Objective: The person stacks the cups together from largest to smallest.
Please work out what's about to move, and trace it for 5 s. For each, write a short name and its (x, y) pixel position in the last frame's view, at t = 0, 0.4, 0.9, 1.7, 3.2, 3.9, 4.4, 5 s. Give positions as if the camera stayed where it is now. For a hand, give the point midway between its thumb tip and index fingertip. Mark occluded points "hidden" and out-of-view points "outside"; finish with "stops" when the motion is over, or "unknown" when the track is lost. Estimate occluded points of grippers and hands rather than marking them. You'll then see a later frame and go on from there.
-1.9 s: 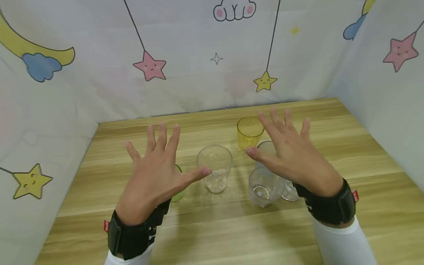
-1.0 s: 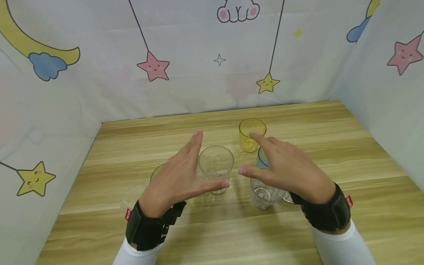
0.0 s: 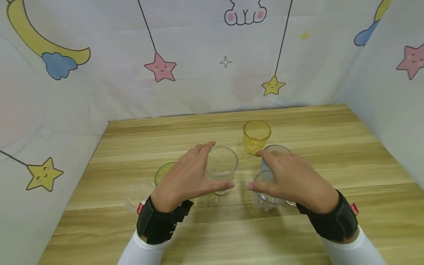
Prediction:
clear plastic cup: (268, 192) (268, 192) (268, 192) (266, 191) (260, 168) (258, 161) (256, 156) (246, 154)
right hand: (247, 168) (249, 174) (251, 181) (257, 187) (253, 160) (257, 152) (257, 146) (250, 145)

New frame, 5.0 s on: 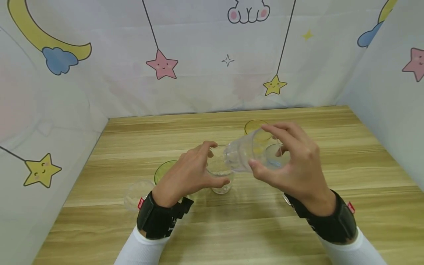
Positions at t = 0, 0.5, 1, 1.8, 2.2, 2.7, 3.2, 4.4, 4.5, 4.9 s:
clear plastic cup: (250, 152) (247, 151) (239, 153) (228, 154) (224, 155) (222, 158) stops
right hand: (253, 143) (251, 143) (240, 147) (223, 152) (222, 153) (220, 157) (225, 158) (234, 161) (236, 161) (249, 160)

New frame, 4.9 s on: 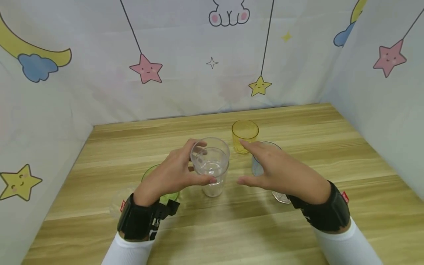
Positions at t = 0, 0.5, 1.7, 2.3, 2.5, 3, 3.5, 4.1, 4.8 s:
right hand: (235, 160) (240, 158) (249, 160) (254, 163) (255, 162) (259, 163) (264, 163) (265, 165) (270, 164)

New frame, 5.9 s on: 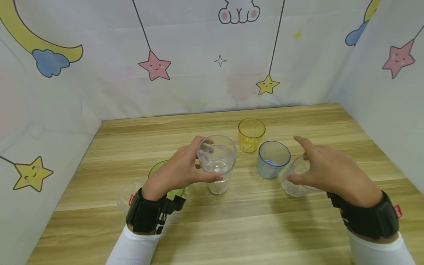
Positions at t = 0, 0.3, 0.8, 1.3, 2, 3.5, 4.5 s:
clear plastic cup: (302, 177) (302, 174) (307, 168) (312, 163) (308, 150) (296, 144) (282, 142)
right hand: (284, 156) (286, 155) (291, 150) (299, 145) (300, 139) (290, 133) (277, 131)

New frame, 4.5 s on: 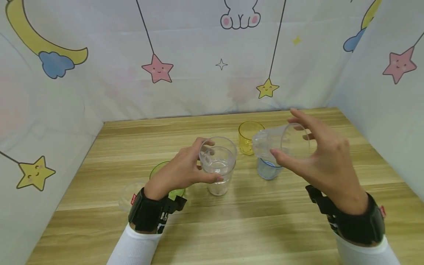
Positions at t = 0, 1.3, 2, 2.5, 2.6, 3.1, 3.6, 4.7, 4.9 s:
clear plastic cup: (282, 143) (262, 139) (254, 139) (249, 139) (247, 139) (236, 144) (229, 146) (225, 145) (224, 145)
right hand: (277, 133) (262, 127) (254, 127) (249, 128) (248, 129) (236, 136) (224, 140) (213, 137) (212, 137)

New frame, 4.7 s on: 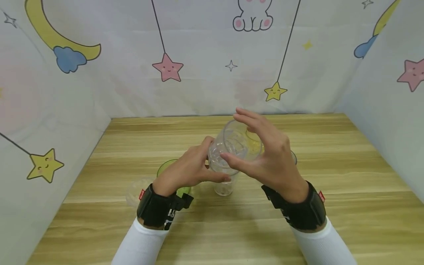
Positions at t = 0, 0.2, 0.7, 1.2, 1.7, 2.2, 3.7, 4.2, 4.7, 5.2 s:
clear plastic cup: (237, 145) (236, 145) (225, 146) stops
right hand: (226, 136) (225, 136) (215, 141) (220, 141) (227, 141) (232, 143) (245, 146) (248, 146) (252, 145) (255, 144)

